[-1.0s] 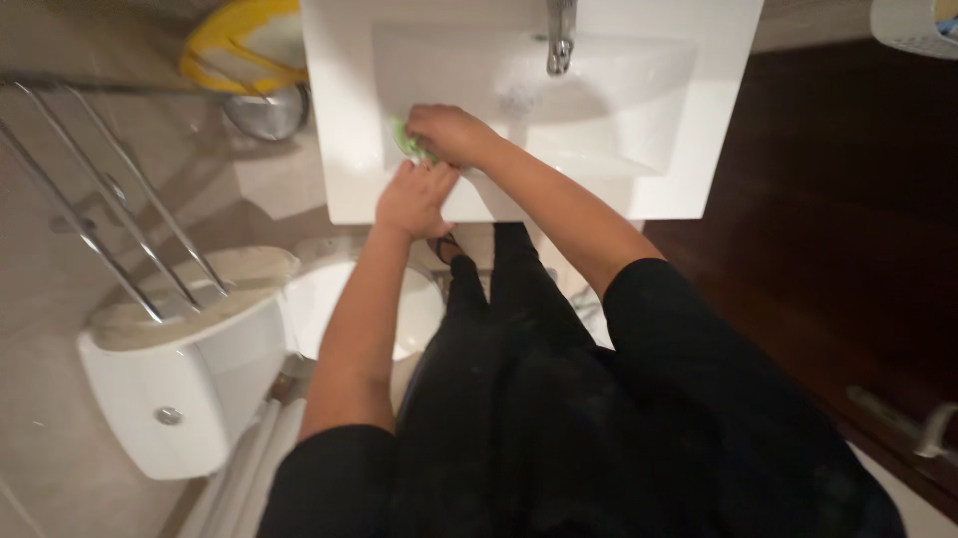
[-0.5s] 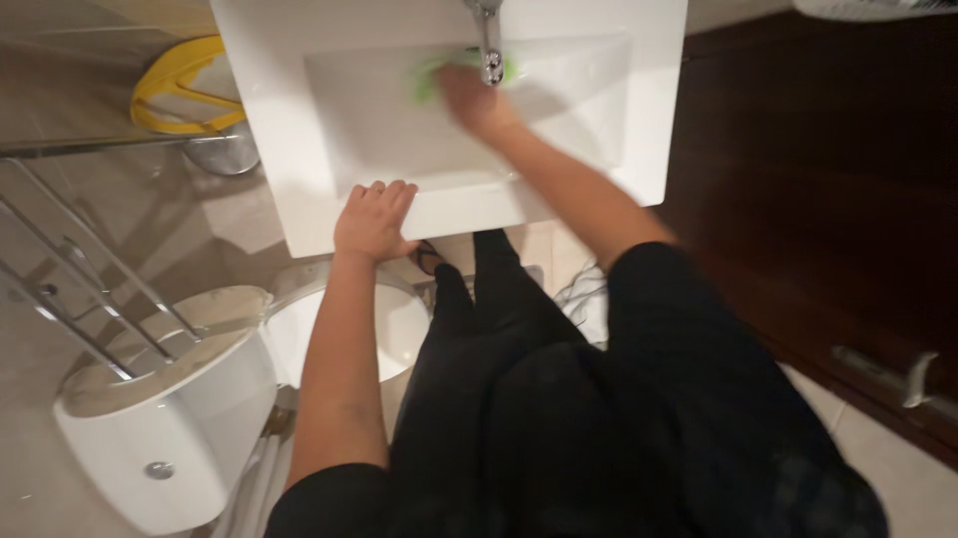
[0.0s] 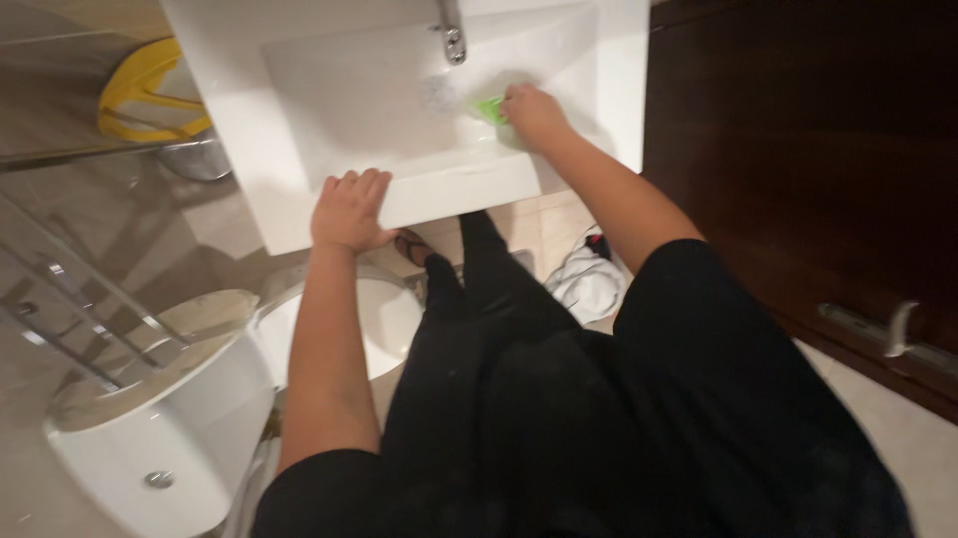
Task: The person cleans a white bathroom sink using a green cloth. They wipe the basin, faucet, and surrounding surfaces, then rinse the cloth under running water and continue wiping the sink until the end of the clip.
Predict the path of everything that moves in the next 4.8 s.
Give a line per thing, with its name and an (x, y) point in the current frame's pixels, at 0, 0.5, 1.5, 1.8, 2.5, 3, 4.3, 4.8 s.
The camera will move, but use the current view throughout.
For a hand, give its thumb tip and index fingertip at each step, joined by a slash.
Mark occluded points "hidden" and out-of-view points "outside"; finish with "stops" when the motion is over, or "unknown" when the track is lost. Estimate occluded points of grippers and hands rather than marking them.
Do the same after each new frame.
green cloth: (497, 111) (554, 42) (459, 155) (483, 138) (474, 71) (494, 67) (297, 113) (259, 120)
left hand: (394, 233)/(386, 177) (393, 233)/(385, 177) (433, 216)/(397, 162) (487, 119)/(459, 109) (488, 79)/(456, 56) (466, 51)/(481, 41) (263, 121)/(260, 107) (215, 127)/(208, 111)
right hand: (507, 112)/(504, 112) (562, 57)/(565, 59) (462, 153)/(457, 136) (484, 114)/(483, 99) outside/(480, 17) outside/(496, 23) (445, 39)/(421, 47) (420, 41)/(402, 51)

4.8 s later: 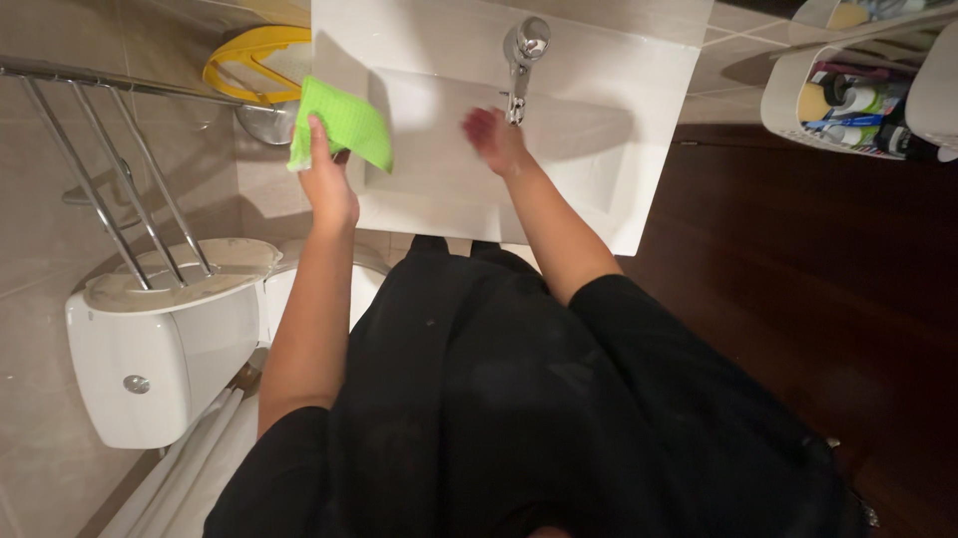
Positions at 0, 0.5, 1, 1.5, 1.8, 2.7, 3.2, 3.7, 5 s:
green cloth: (343, 124) (343, 114) (373, 113) (412, 135) (453, 132) (501, 132) (458, 132) (491, 155) (435, 128)
left hand: (310, 121)/(307, 105) (308, 116)/(304, 99) (347, 111)/(346, 96) (397, 129)/(394, 120) (426, 120)/(439, 117) (473, 99)/(481, 99) (435, 115)/(441, 110) (478, 108)/(477, 107) (423, 122)/(422, 128)
right hand: (485, 98)/(469, 101) (453, 126)/(448, 143) (495, 109)/(488, 125) (440, 91)/(466, 107) (475, 101)/(468, 115) (503, 139)/(508, 103) (464, 151)/(467, 110) (485, 141)/(500, 117) (488, 92)/(477, 102)

